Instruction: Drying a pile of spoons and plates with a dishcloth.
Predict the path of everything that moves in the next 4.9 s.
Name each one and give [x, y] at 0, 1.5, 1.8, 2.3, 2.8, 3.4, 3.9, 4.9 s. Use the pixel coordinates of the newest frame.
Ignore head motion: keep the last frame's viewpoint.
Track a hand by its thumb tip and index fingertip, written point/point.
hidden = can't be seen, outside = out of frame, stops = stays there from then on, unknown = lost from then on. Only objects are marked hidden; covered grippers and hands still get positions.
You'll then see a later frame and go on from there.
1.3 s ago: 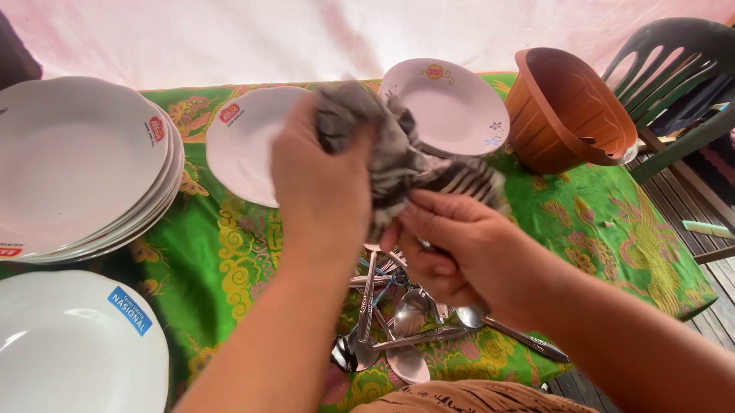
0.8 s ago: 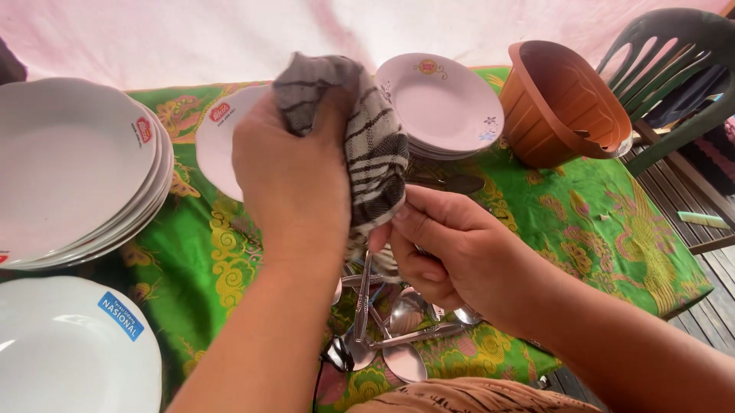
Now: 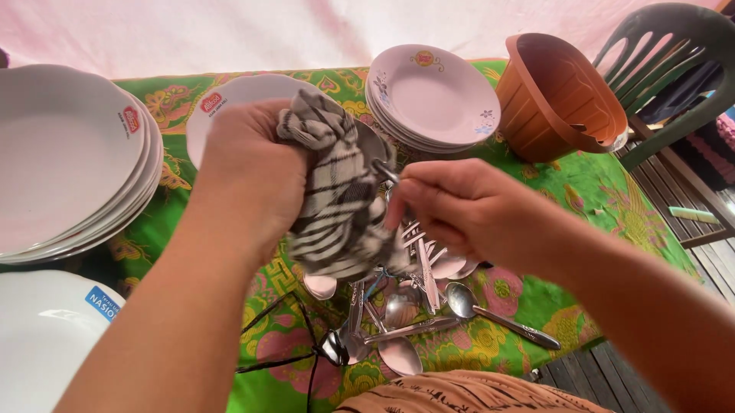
checked dishcloth: [339, 189] [362, 99] [369, 163] [342, 205] [393, 91] [389, 153] [448, 212] [380, 162]
metal spoon: [388, 173] [413, 143] [414, 154] [416, 171] [403, 136] [387, 90] [459, 126] [439, 226]
left hand: [334, 133]/[357, 130] [363, 63]/[366, 55] [376, 93]/[375, 83] [331, 137]/[406, 92] [398, 32]/outside [388, 113]/[353, 60] [427, 215]/[362, 89] [349, 116]/outside
right hand: [403, 192]/[395, 230] [420, 155]/[404, 205] [422, 175]/[413, 219] [436, 192]/[442, 232] [445, 153]/[413, 188] [479, 111]/[447, 126] [444, 124]/[445, 82] [411, 192]/[393, 200]

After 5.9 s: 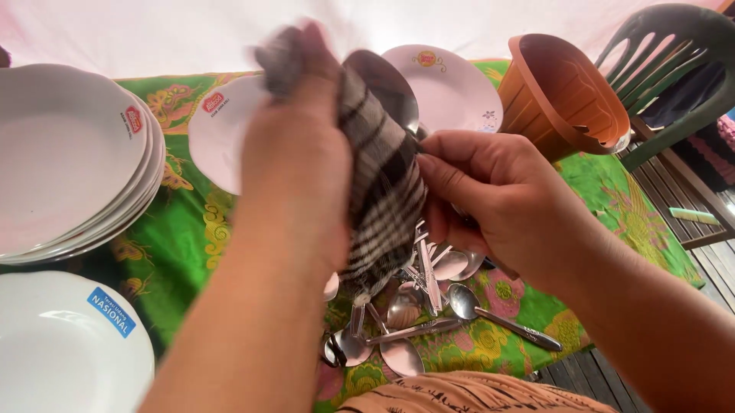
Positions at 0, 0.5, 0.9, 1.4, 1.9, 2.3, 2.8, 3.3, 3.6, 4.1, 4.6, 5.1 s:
checked dishcloth: [370, 166] [370, 165] [419, 175] [375, 131] [361, 100] [339, 78] [404, 102] [421, 104] [400, 92] [382, 144] [400, 219] [414, 242]
metal spoon: [419, 140] [440, 131] [450, 193] [430, 226] [396, 166] [397, 154] [444, 206] [451, 224] [448, 207] [408, 193] [447, 203] [448, 187]
left hand: [311, 47]/[346, 67] [316, 49]/[299, 62] outside/[430, 78] [375, 91]/[386, 94] [352, 68]/[331, 36] [354, 42]/[373, 46] [384, 88]/[351, 18] [402, 99]/[421, 113] [391, 92]/[412, 113] [379, 122]/[392, 113] [358, 232]/[374, 222] [384, 238]/[397, 231]
right hand: [424, 164]/[410, 186] [437, 142]/[420, 165] [434, 160]/[407, 156] [401, 185]/[379, 201] [397, 180]/[404, 215] [401, 177]/[391, 205] [430, 157]/[420, 201] [428, 167]/[406, 193] [425, 147]/[401, 182] [420, 191]/[400, 229] [459, 211]/[456, 226] [448, 236]/[445, 225]

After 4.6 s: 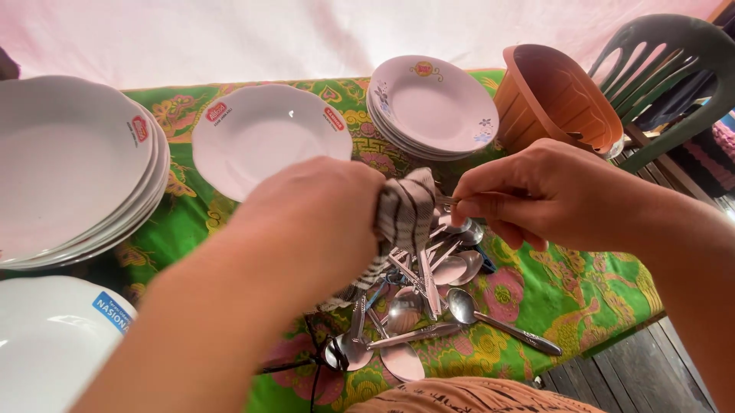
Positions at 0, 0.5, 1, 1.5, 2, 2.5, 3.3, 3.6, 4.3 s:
checked dishcloth: [400, 218] [413, 241] [417, 256] [394, 208] [354, 156] [336, 128] [360, 130] [334, 213] [350, 215]
metal spoon: [446, 202] [447, 186] [448, 170] [449, 154] [413, 159] [394, 179] [405, 176] [404, 187] [410, 254]
left hand: [358, 230]/[374, 221] [384, 236]/[396, 230] [387, 221]/[403, 211] [381, 196]/[401, 182] [375, 95]/[361, 83] [320, 85]/[335, 105] [357, 99]/[345, 81] [362, 169]/[344, 135] [351, 211]/[343, 175]
right hand: [458, 209]/[455, 224] [447, 234]/[444, 223] [457, 232]/[442, 217] [467, 193]/[436, 188] [434, 179]/[414, 190] [387, 208]/[377, 215] [412, 180]/[411, 204] [427, 204]/[429, 223] [457, 285]/[453, 295]

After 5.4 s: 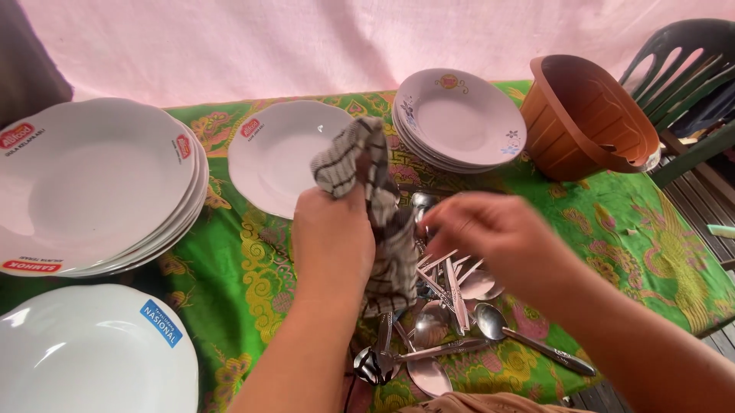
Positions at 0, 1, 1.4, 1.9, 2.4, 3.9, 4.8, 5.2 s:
checked dishcloth: [373, 206] [456, 254] [512, 231] [602, 235] [526, 247] [384, 278] [422, 169] [402, 174]
metal spoon: [411, 218] [463, 166] [509, 156] [606, 138] hidden hidden hidden hidden
metal spoon: hidden hidden hidden hidden hidden [433, 183] [459, 216] [454, 221]
left hand: [361, 168]/[376, 188] [452, 226]/[458, 239] [514, 222]/[544, 210] [635, 178]/[624, 176] [510, 185]/[519, 191] [351, 207]/[369, 205] [436, 182]/[401, 160] [437, 184]/[404, 159]
right hand: [443, 218]/[425, 229] [480, 148]/[473, 139] [533, 135]/[510, 132] [612, 140]/[590, 147] [508, 139]/[471, 163] [427, 177]/[433, 180] [455, 231]/[445, 229] [454, 231]/[426, 224]

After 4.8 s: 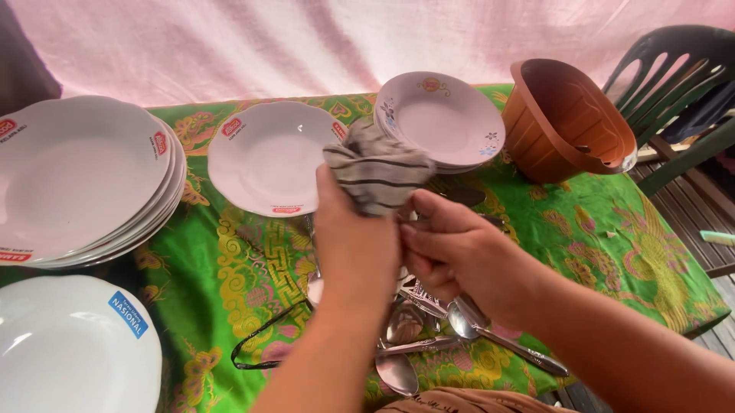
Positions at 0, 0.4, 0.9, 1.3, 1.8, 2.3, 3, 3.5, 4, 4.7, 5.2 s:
checked dishcloth: [377, 170] [355, 175] [410, 165] [401, 143] [367, 150] [341, 163] [381, 138] [370, 158] [354, 174] [377, 149] [340, 161]
metal spoon: [411, 216] [402, 221] [365, 174] [377, 179] [396, 188] [378, 236] [425, 241] [421, 243] [385, 224] [432, 211] [397, 226]
left hand: [390, 183]/[357, 161] [388, 184]/[358, 160] [430, 183]/[430, 131] [442, 194]/[332, 118] [362, 142]/[378, 135] [287, 90]/[300, 71] [376, 138]/[372, 85] [375, 153]/[384, 159] [341, 192]/[355, 159] [342, 123]/[367, 118] [365, 148]/[369, 153]
right hand: [405, 230]/[398, 229] [400, 230]/[377, 223] [413, 195]/[388, 168] [429, 219]/[426, 220] [425, 212]/[417, 215] [413, 243]/[408, 256] [412, 209]/[397, 223] [405, 209]/[396, 227] [394, 235]/[391, 262] [423, 180]/[415, 204] [400, 228]/[402, 254]

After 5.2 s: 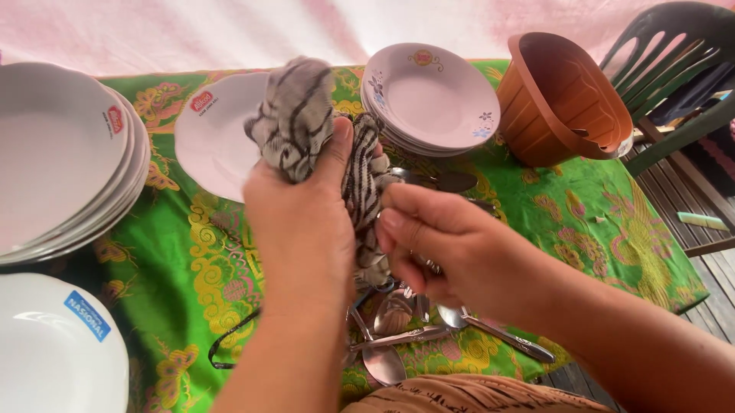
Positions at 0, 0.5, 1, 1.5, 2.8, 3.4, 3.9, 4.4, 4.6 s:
checked dishcloth: [322, 143] [311, 79] [396, 106] [310, 183] [362, 184] [339, 220] [387, 253] [420, 300] [405, 299]
metal spoon: [385, 218] [405, 178] [405, 231] [403, 240] hidden [396, 201] hidden hidden hidden
left hand: [349, 129]/[354, 135] [346, 132]/[357, 79] [375, 21]/[368, 38] outside/[250, 41] [382, 175]/[360, 166] [331, 155]/[333, 147] [380, 238]/[400, 169] [390, 272]/[425, 187] [368, 257]/[412, 173]
right hand: [388, 220]/[390, 249] [438, 199]/[443, 223] [441, 248]/[481, 286] [444, 245]/[463, 283] [402, 226]/[395, 241] [409, 218]/[420, 244] [439, 237]/[423, 234] [446, 259]/[441, 257] [432, 270]/[415, 255]

